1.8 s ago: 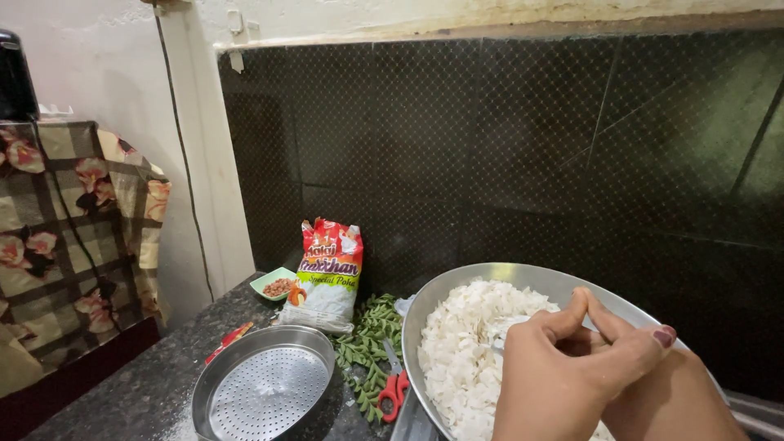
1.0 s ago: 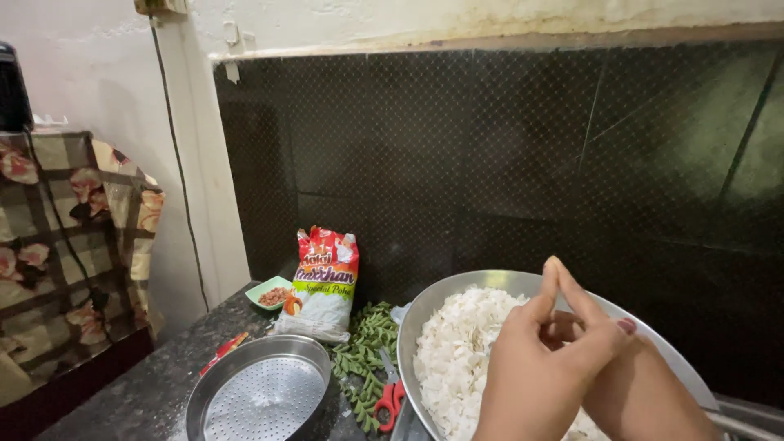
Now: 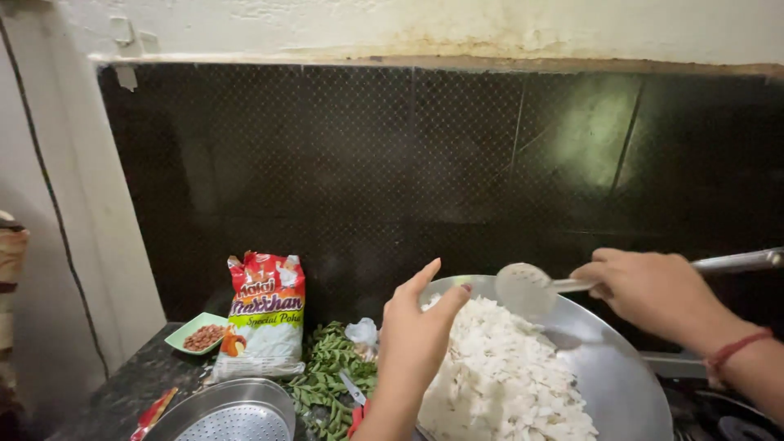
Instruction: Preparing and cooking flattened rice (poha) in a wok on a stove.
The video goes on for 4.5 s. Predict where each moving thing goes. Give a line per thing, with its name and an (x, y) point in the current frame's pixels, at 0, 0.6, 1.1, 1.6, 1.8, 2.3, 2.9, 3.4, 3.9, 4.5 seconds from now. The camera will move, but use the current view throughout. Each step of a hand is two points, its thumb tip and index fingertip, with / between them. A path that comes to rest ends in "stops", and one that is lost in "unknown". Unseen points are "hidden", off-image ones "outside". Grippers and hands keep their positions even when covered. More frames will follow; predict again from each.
perforated steel skimmer spoon: (581, 284) (604, 307) (578, 380) (583, 324) (582, 348) (620, 366) (565, 348) (580, 358) (575, 292) (582, 286)
left hand: (469, 283)/(433, 261) (454, 291)/(426, 263) (449, 295)/(422, 268) (449, 296)/(423, 269) (453, 298)/(426, 270) (451, 297)/(426, 271) (452, 298)/(426, 274) (450, 297)/(425, 272) (446, 295)/(419, 276) (440, 297)/(416, 275)
right hand: (593, 297)/(582, 287) (618, 322)/(605, 308) (583, 395)/(585, 392) (597, 325)/(608, 352) (585, 333)/(588, 338) (650, 362)/(638, 358) (585, 347)/(595, 375) (607, 358)/(602, 353) (594, 296)/(580, 294) (596, 299)/(582, 299)

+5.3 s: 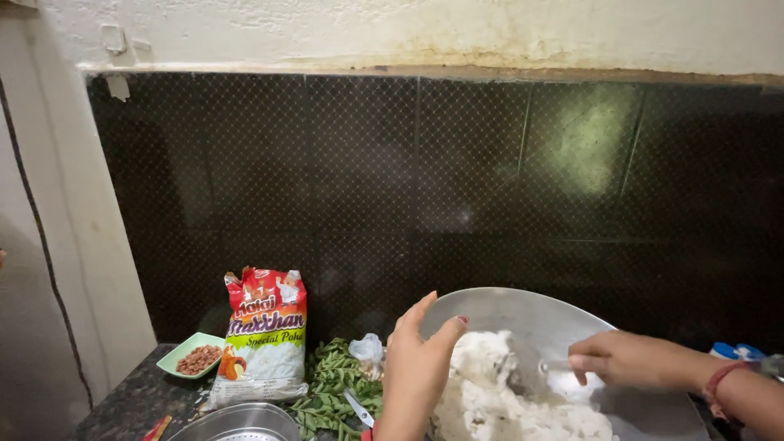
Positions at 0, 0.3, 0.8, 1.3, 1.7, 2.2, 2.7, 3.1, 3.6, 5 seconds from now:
perforated steel skimmer spoon: (566, 366) (600, 328) (612, 414) (602, 335) (550, 354) (523, 438) (579, 387) (580, 333) (626, 398) (615, 301)
left hand: (463, 316)/(429, 293) (462, 318)/(431, 297) (466, 317)/(436, 294) (467, 315)/(433, 293) (451, 304)/(435, 293) (442, 295)/(431, 296) (447, 297)/(433, 297) (433, 297)/(435, 299) (433, 297)/(433, 302) (423, 299)/(424, 301)
right hand: (574, 367)/(586, 388) (609, 321)/(624, 347) (626, 418)/(612, 413) (607, 336)/(617, 355) (560, 358)/(538, 349) outside (606, 396)/(587, 389) (644, 348)/(578, 330) (631, 406)/(623, 402) (641, 308)/(613, 297)

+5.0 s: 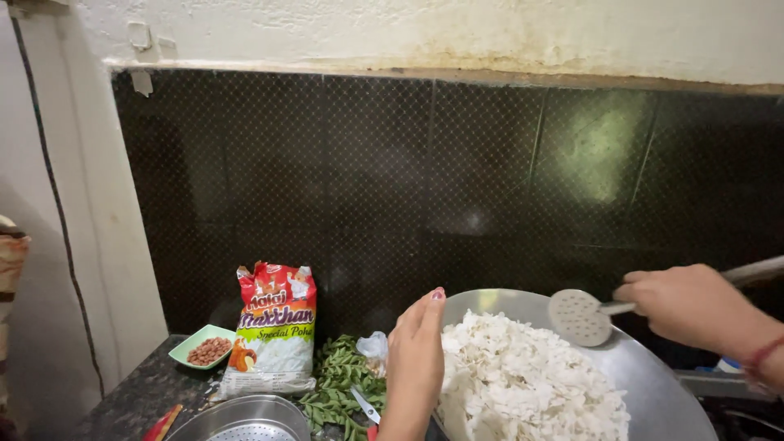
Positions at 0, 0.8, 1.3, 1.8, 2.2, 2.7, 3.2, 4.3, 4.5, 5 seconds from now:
perforated steel skimmer spoon: (625, 306) (605, 322) (607, 329) (630, 366) (586, 399) (618, 339) (626, 412) (584, 353) (570, 353) (578, 362)
left hand: (435, 295)/(436, 298) (421, 304)/(422, 304) (432, 302)/(431, 302) (435, 296)/(433, 298) (438, 299)/(436, 303) (440, 299)/(437, 305) (437, 299)/(437, 301) (442, 300)/(438, 301) (443, 301)/(441, 303) (460, 306)/(444, 295)
right hand: (651, 314)/(623, 302) (624, 330)/(601, 341) (629, 326)/(607, 326) (644, 365)/(631, 361) (576, 406)/(589, 408) (624, 342)/(642, 357) (656, 418)/(633, 407) (590, 359)/(585, 360) (568, 362)/(555, 349) (549, 367)/(547, 331)

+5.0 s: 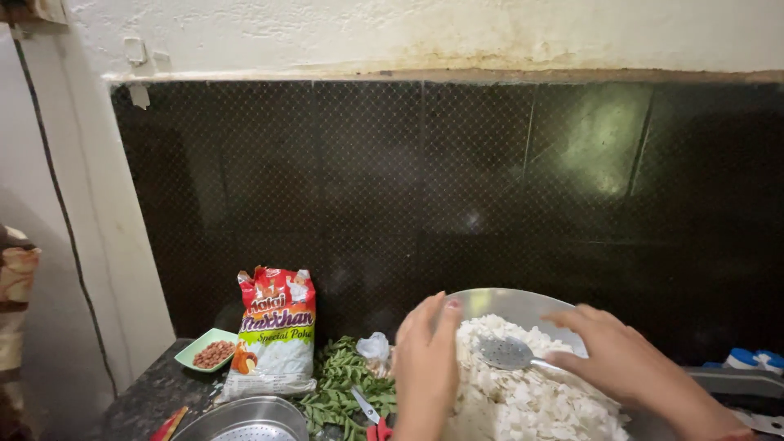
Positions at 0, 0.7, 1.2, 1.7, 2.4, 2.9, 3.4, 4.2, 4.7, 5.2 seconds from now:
left hand: (451, 304)/(438, 293) (582, 363)/(527, 279) (643, 318)/(548, 277) (639, 343)/(530, 277) (663, 351)/(556, 281) (656, 359)/(566, 275) (682, 366)/(586, 267) (688, 369)/(597, 258) (686, 360)/(598, 254) (563, 311)/(498, 267)
right hand: (546, 362)/(545, 326) (552, 373)/(542, 284) (606, 319)/(544, 292) (577, 348)/(545, 291) (581, 357)/(558, 291) (580, 353)/(564, 290) (588, 366)/(573, 272) (588, 366)/(582, 270) (583, 356)/(576, 268) (558, 291)/(511, 280)

